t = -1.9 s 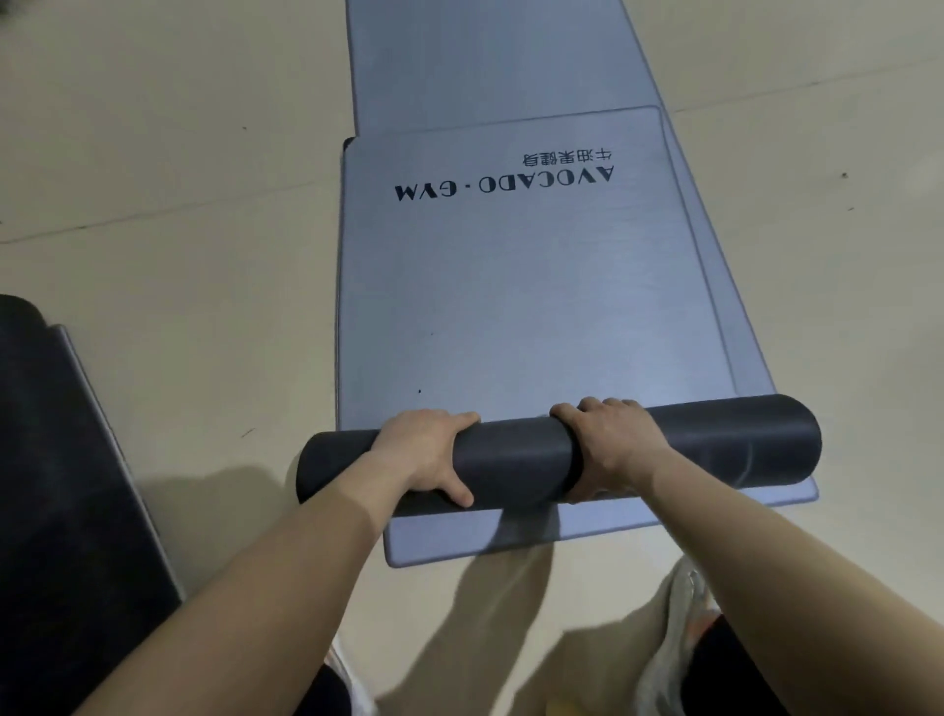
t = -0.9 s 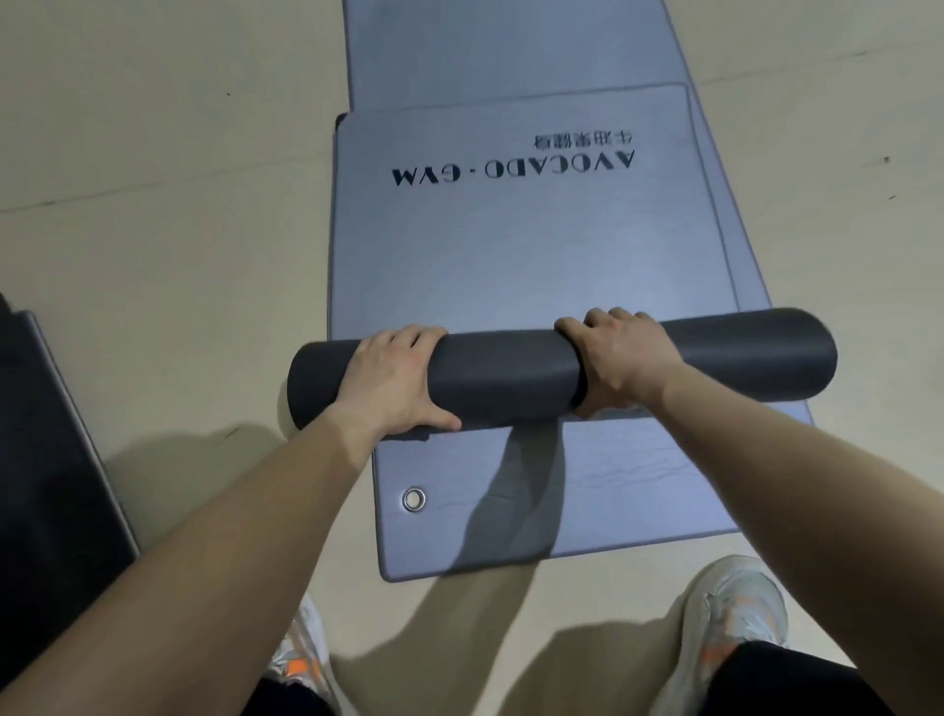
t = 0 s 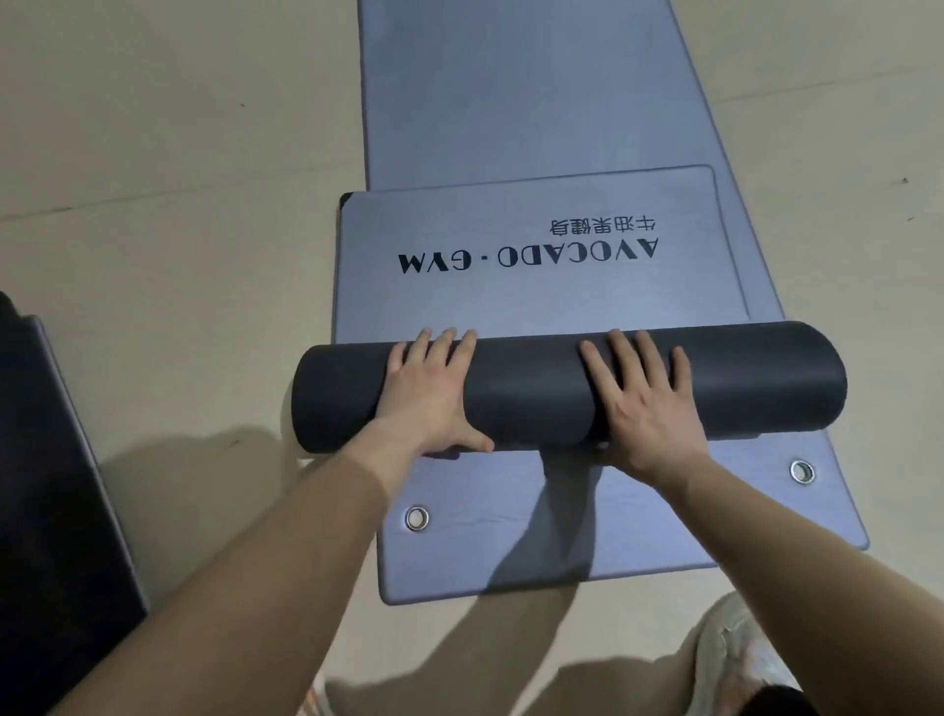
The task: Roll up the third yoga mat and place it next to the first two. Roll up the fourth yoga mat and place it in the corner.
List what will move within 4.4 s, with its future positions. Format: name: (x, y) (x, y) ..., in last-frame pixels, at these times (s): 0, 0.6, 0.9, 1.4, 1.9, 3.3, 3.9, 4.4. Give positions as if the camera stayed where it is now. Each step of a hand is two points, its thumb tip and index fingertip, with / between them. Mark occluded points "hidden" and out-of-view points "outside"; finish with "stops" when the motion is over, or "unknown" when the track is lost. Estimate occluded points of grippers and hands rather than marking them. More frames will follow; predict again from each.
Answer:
yoga mat, blue-gray with black underside: (546, 366) (554, 488) (550, 468) (542, 383) (503, 419) (81, 466) (132, 485) (132, 485)
yoga mat, blue-gray with black underside: (531, 111) (531, 111) (531, 111) (531, 111) (531, 111) (531, 111) (531, 111) (662, 360)
left hand: (495, 439)/(468, 322) (485, 588)/(481, 457) (489, 504)/(464, 411) (496, 425)/(475, 319) (435, 443)/(457, 331) (39, 504)/(16, 485) (519, 534)/(497, 482) (498, 588)/(514, 531)
right hand: (594, 467)/(592, 351) (601, 575)/(585, 450) (568, 554)/(581, 405) (585, 448)/(581, 324) (537, 474)/(554, 396) (41, 491)/(152, 448) (597, 490)/(624, 448) (682, 577)/(654, 510)

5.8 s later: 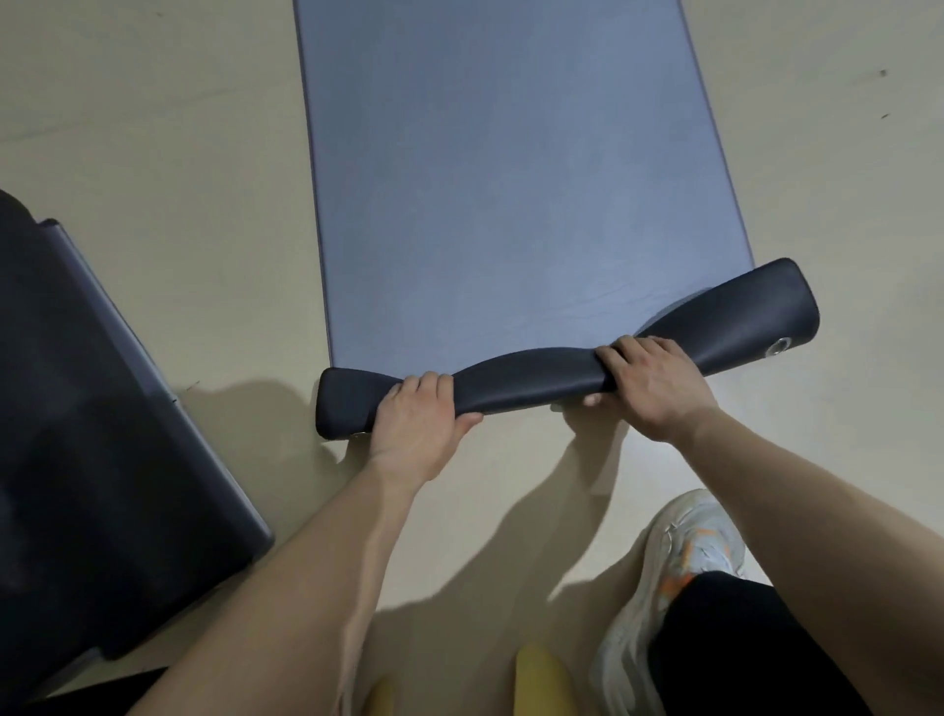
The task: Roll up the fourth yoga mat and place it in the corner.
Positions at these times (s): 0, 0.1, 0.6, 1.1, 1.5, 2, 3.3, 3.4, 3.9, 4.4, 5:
yoga mat, blue-gray with black underside: (524, 236) (521, 234) (505, 234) (506, 234) (507, 271) (499, 269) (503, 282) (502, 280) (490, 230) (490, 313) (485, 215)
left hand: (477, 409)/(440, 388) (462, 392)/(426, 387) (462, 348)/(434, 322) (465, 383)/(453, 290) (432, 416)/(456, 347) (434, 361)/(423, 324) (458, 396)/(419, 315) (463, 392)/(427, 290) (439, 330)/(423, 241) (435, 385)/(412, 310) (440, 317)/(421, 201)
right hand: (590, 387)/(602, 356) (576, 382)/(612, 371) (535, 321)/(586, 337) (579, 373)/(564, 295) (578, 410)/(545, 344) (561, 395)/(554, 295) (547, 397)/(532, 299) (548, 380)/(543, 278) (535, 326)/(538, 234) (535, 430)/(542, 307) (522, 310)/(526, 202)

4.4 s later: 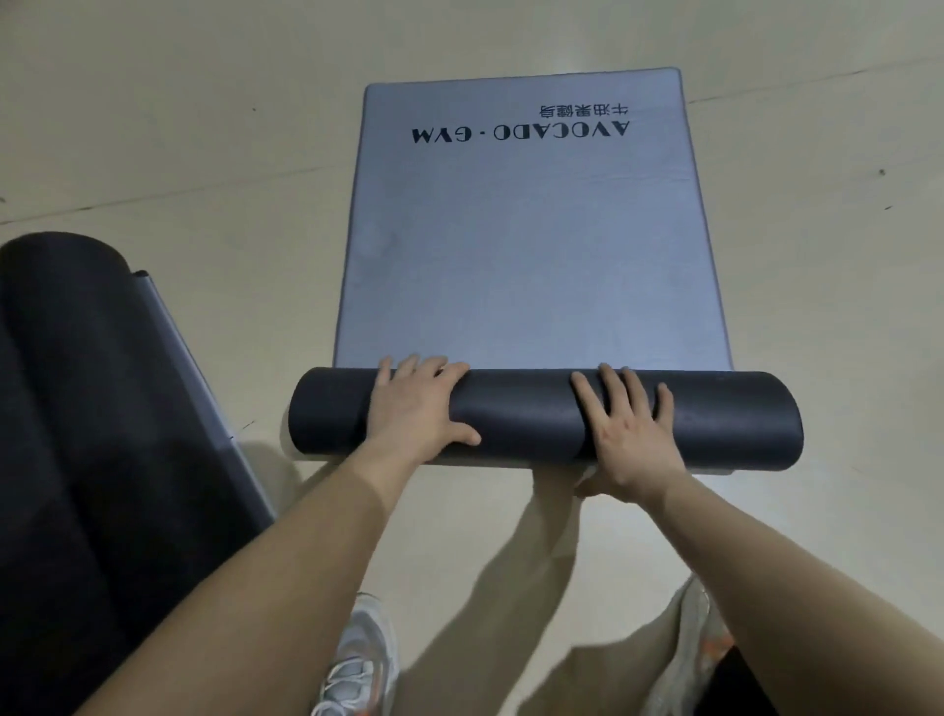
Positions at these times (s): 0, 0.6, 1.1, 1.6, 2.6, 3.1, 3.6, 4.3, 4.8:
yoga mat, blue-gray with black underside: (534, 369) (530, 282) (535, 378) (529, 308) (537, 408) (535, 340) (536, 400) (528, 378) (539, 370)
left hand: (482, 434)/(462, 363) (485, 370)/(473, 268) (483, 463)/(477, 375) (490, 374)/(474, 277) (489, 449)/(469, 372) (492, 398)/(466, 296) (485, 437)/(469, 359) (364, 375)/(277, 361) (372, 356)/(297, 362)
right hand: (573, 482)/(582, 366) (562, 367)/(566, 271) (578, 498)/(579, 372) (564, 408)/(572, 294) (566, 504)/(570, 368) (559, 400)/(559, 294) (558, 443)/(548, 349) (668, 383)/(780, 345) (693, 349)/(782, 361)

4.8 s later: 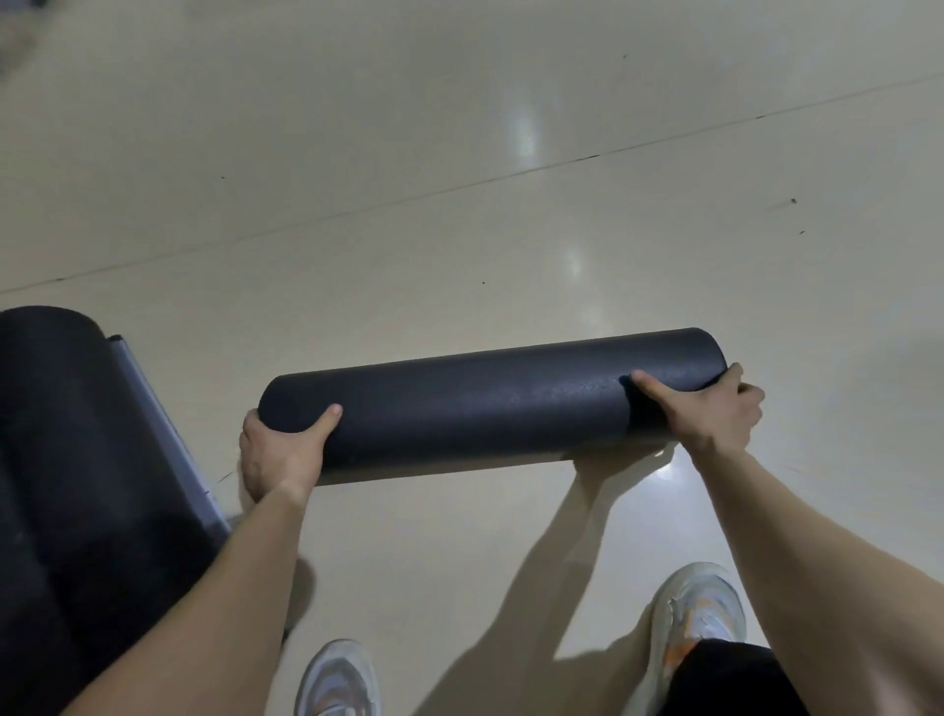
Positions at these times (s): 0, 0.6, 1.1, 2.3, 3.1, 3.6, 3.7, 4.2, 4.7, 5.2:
yoga mat, blue-gray with black underside: (494, 404) (488, 402) (489, 386) (383, 432) outside hidden hidden hidden hidden outside
left hand: (336, 403)/(266, 414) (354, 416)/(251, 418) (337, 396)/(244, 392) (365, 416)/(339, 410) unknown
right hand: (631, 375)/(713, 379) (537, 466)/(567, 351) (493, 421)/(492, 339) (374, 434)/(418, 427) unknown

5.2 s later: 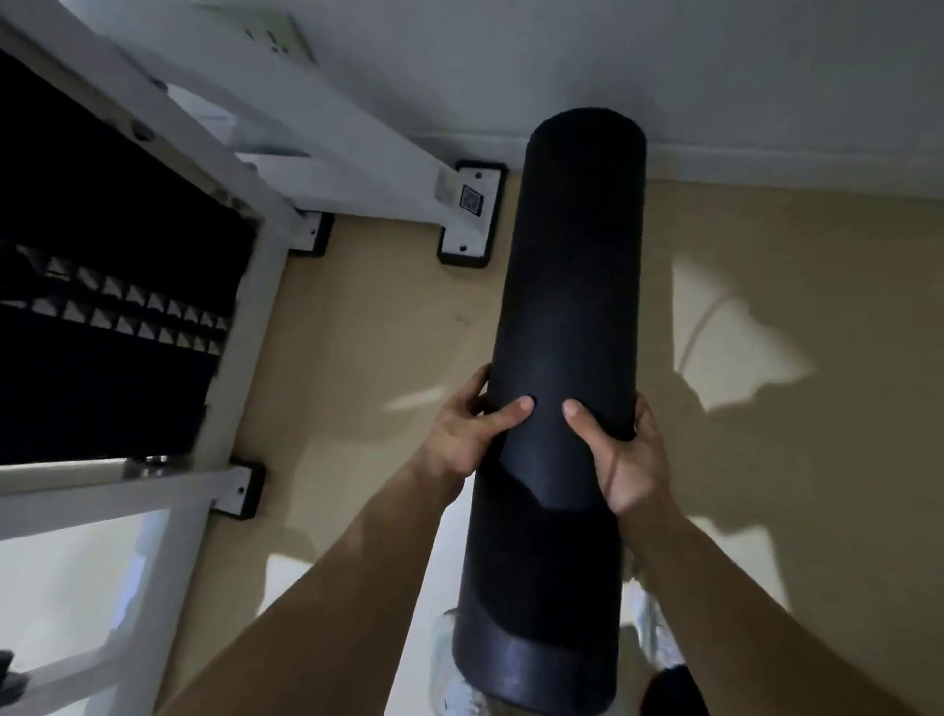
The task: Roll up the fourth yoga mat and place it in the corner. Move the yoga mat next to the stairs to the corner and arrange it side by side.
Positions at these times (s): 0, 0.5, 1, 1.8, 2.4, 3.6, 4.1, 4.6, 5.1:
yoga mat, blue-gray with black underside: (558, 399) (503, 339) stops
left hand: (536, 410)/(518, 373) (470, 356)/(447, 334) (539, 510)/(494, 425) unknown
right hand: (557, 408)/(593, 388) (493, 350)/(540, 351) (633, 468)/(670, 449) unknown

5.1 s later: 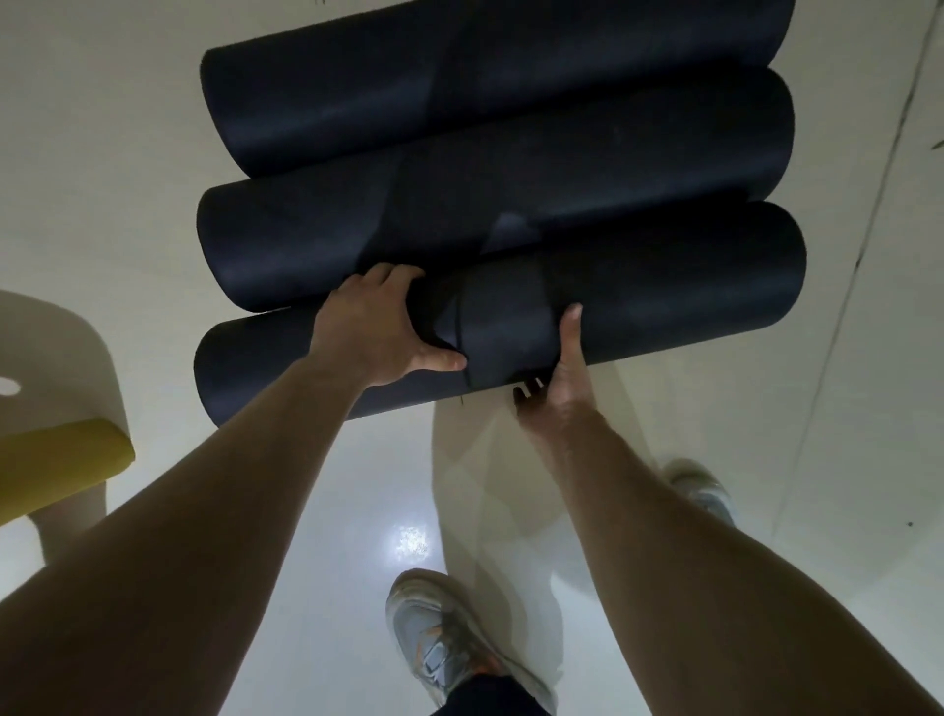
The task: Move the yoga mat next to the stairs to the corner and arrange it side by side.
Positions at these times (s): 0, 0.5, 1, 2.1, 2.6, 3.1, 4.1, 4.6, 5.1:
yoga mat, blue-gray with black underside: (501, 317) (553, 391) (525, 487) hidden outside outside outside stops
left hand: (467, 362)/(421, 274) (511, 415)/(471, 369) (494, 544)/(430, 479) unknown
right hand: (560, 303)/(534, 330) (554, 387)/(571, 406) (521, 501)/(573, 476) unknown

